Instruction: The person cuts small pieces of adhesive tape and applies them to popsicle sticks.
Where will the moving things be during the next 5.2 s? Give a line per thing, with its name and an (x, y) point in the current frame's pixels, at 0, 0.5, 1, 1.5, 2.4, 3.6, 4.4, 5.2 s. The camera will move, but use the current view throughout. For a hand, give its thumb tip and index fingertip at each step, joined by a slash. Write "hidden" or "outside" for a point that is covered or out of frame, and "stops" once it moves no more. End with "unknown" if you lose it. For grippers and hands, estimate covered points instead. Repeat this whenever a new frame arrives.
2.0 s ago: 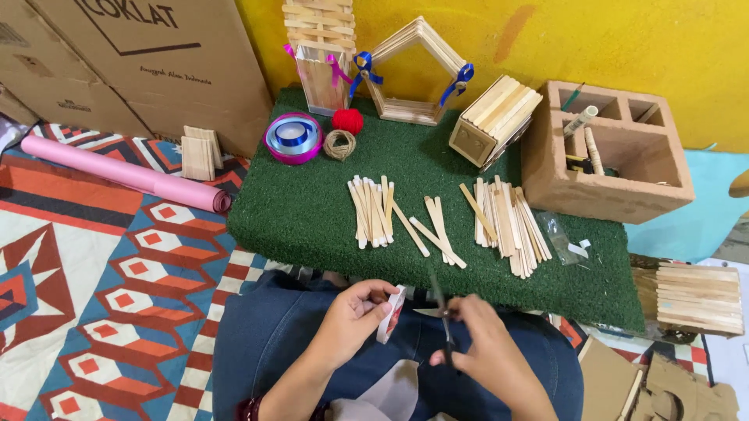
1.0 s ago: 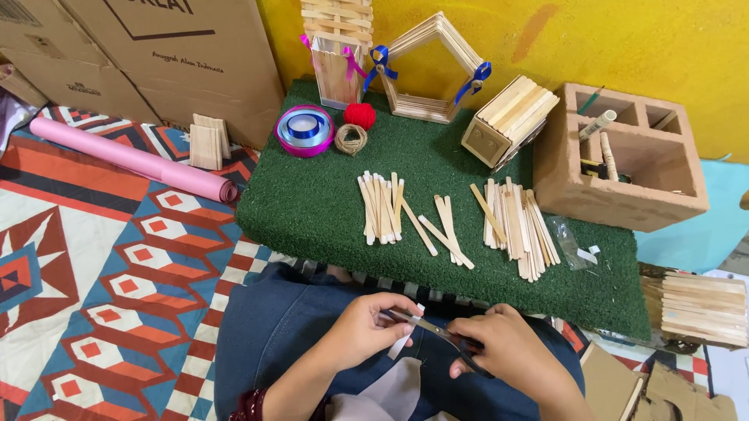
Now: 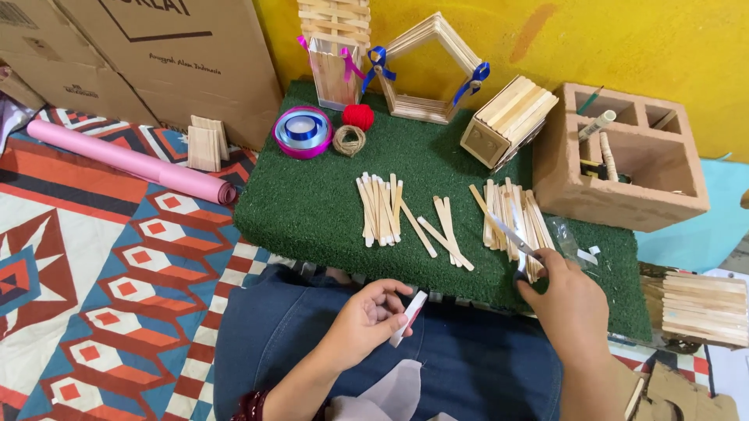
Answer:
black-handled scissors: (523, 249) (512, 251) (494, 256) (560, 246) (444, 322) (510, 247) stops
white tape roll: (408, 318) (403, 315) (384, 262) (382, 276) (375, 271) (396, 287) (405, 312) (401, 310)
popsicle stick: (486, 210) (468, 219) (474, 223) (480, 227) stops
left hand: (403, 323)/(409, 292) (395, 320)/(405, 282) (408, 289)/(415, 269) (396, 293)/(410, 279) (414, 305)/(420, 295) (416, 319)/(426, 313) (421, 327)/(423, 283) (411, 324)/(416, 285)
right hand: (524, 286)/(539, 256) (524, 292)/(538, 249) (500, 295)/(521, 260) (546, 282)/(582, 255) (468, 361)/(466, 315) (437, 320)/(438, 306) (436, 295)/(436, 282) (464, 272)/(475, 250)

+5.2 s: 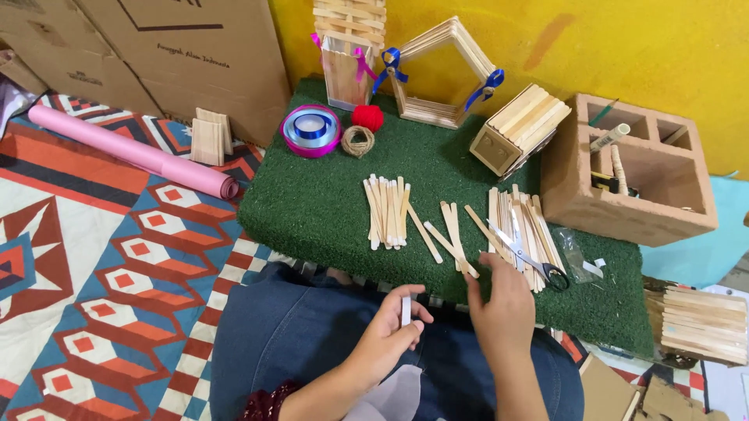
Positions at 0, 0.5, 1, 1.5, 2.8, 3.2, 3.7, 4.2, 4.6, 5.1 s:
white tape roll: (406, 313) (405, 300) (391, 286) (393, 294) (385, 295) (387, 295) (387, 295) (392, 297) (400, 299) (399, 296)
popsicle stick: (452, 249) (402, 292) (386, 300) (393, 318) (407, 220) (402, 210) stops
popsicle stick: (424, 233) (424, 233) (424, 233) (424, 233) (424, 233) (421, 232) (410, 215) stops
left hand: (416, 328)/(422, 288) (423, 315)/(429, 288) (408, 309)/(413, 297) (418, 321)/(424, 313) (398, 314)/(388, 274) (399, 316)/(392, 277) (399, 318)/(393, 279) (403, 320)/(397, 279) (408, 329)/(400, 275) (412, 339)/(412, 287)
right hand: (471, 278)/(484, 256) (442, 313)/(450, 297) (440, 321)/(440, 315) (433, 323)/(433, 321) (399, 257)/(409, 233) (441, 273)/(444, 262) (450, 269)/(452, 249) (442, 277)/(450, 251) (437, 310)/(434, 293) (415, 332)/(420, 316)

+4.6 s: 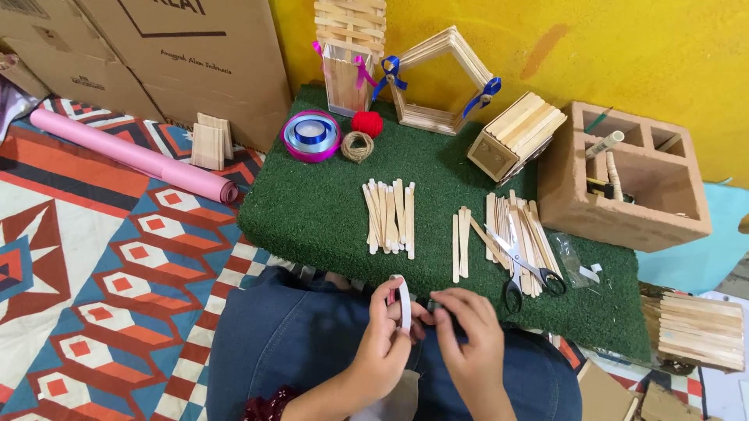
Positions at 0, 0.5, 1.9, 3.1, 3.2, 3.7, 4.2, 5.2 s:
black-handled scissors: (517, 260) (517, 260) (527, 265) (461, 349) (461, 350) (462, 349) (460, 356) (465, 353)
white tape roll: (400, 304) (399, 301) (409, 332) (413, 355) (414, 355) (415, 355) (418, 363) (414, 362)
left hand: (408, 334)/(400, 280) (412, 344)/(413, 292) (411, 324)/(422, 312) (419, 347)/(436, 328) (420, 348)/(436, 329) (422, 348)/(438, 333) (425, 355)/(441, 341) (417, 365)/(431, 343)
right hand: (437, 316)/(434, 298) (415, 337)/(420, 321) (528, 300)/(540, 268) (462, 405)/(472, 360) (462, 405)/(473, 361) (459, 406)/(473, 358) (459, 414)/(473, 367) (465, 414)/(481, 355)

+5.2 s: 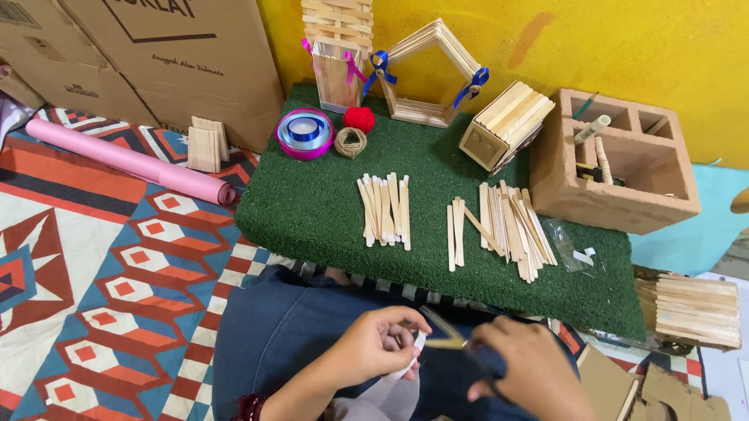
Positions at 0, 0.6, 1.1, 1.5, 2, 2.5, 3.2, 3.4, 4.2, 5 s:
black-handled scissors: (461, 344) (522, 258) (513, 252) stops
white tape roll: (411, 354) (409, 340) (422, 342) (428, 350) (408, 343) (386, 295) (391, 309) stops
popsicle stick: (459, 232) (459, 232) (459, 232) (459, 232) (462, 229) (408, 278) (420, 320) (419, 321) (429, 324) (421, 323)
small white tape piece: hidden (422, 309) (430, 302) (432, 297) (437, 299) (442, 300) hidden hidden (450, 283) (430, 304)
left hand: (413, 356)/(426, 335) (411, 333)/(424, 303) (421, 339)/(431, 298) (429, 345)/(430, 293) (423, 338)/(427, 293) (413, 308)/(412, 274) (414, 345)/(426, 316) (415, 344)/(425, 315) (418, 347)/(436, 325) (415, 346)/(428, 320)
right hand: (463, 404)/(477, 346) (521, 297)/(544, 265) (437, 311)/(436, 301) (434, 309)/(437, 303) (460, 264)/(478, 244) (429, 321)/(444, 299) (438, 307)/(434, 304) (435, 307)/(435, 302) (444, 310)/(452, 278) (438, 316)/(438, 309)

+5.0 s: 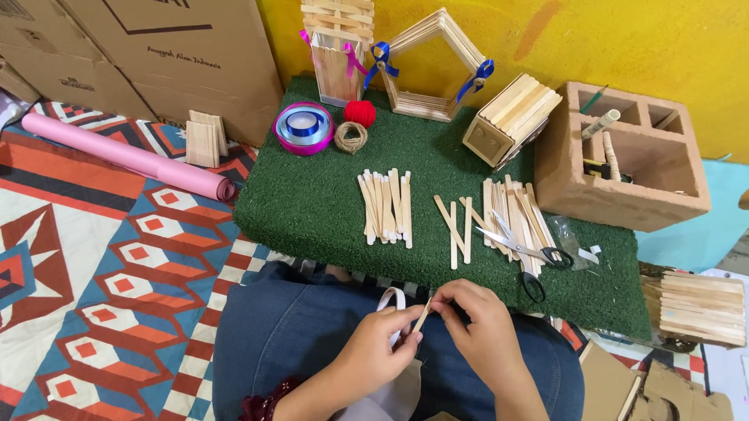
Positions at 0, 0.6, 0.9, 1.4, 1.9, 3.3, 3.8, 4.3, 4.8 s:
black-handled scissors: (516, 248) (516, 248) (516, 248) (516, 248) (516, 248) (471, 304) (449, 337) stops
white tape roll: (392, 306) (395, 307) (375, 292) (388, 292) (394, 287) (395, 315) (399, 333) (401, 337) (402, 339)
popsicle stick: (421, 318) (415, 332) (402, 303) (440, 238) stops
small white tape piece: (431, 299) (426, 298) (401, 269) (431, 209) stops
left hand: (415, 342)/(429, 316) (415, 338)/(432, 309) (407, 311)/(411, 278) (397, 320)/(380, 253) (401, 318)/(405, 282) (398, 309)/(407, 286) (403, 332)/(417, 315) (406, 338)/(421, 320) (408, 340)/(424, 325)
right hand: (439, 311)/(439, 304) (445, 295)/(449, 279) (403, 324)/(406, 310) (435, 267)/(435, 258) (408, 312)/(409, 303) (456, 354)/(476, 307) (451, 389)/(457, 351) (450, 394)/(458, 353) (453, 396)/(460, 356)

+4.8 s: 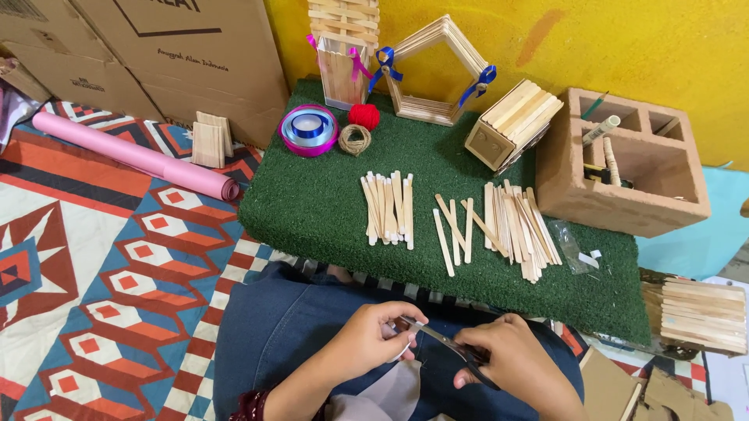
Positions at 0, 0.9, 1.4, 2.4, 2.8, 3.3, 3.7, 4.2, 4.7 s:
black-handled scissors: (449, 343) (538, 259) (523, 249) stops
white tape roll: (403, 340) (399, 329) (400, 328) (425, 346) (413, 327) (397, 310) (393, 290) stops
popsicle stick: (444, 242) (444, 242) (444, 242) (444, 242) (436, 243) (377, 297) (378, 313) (380, 328) (380, 309)
small white tape piece: (435, 213) (435, 213) (435, 213) (435, 213) (420, 217) (340, 289) (341, 317) (344, 341) (345, 306)
small white tape piece: (419, 324) hidden hidden hidden hidden (431, 310) (416, 310) stops
left hand: (408, 342)/(425, 327) (400, 325)/(412, 298) (402, 316)/(415, 300) (423, 343)/(397, 274) (418, 329)/(428, 302) (399, 303)/(408, 293) (408, 317)/(414, 307) (411, 323)/(415, 315) (408, 313)/(413, 305)
right hand: (452, 398)/(461, 359) (528, 289)/(551, 271) (537, 288)/(545, 271) (439, 303)/(439, 303) (451, 279)/(461, 268) (427, 324)/(434, 317) (420, 322)/(420, 319) (418, 324)/(419, 319) (414, 324)/(417, 306)

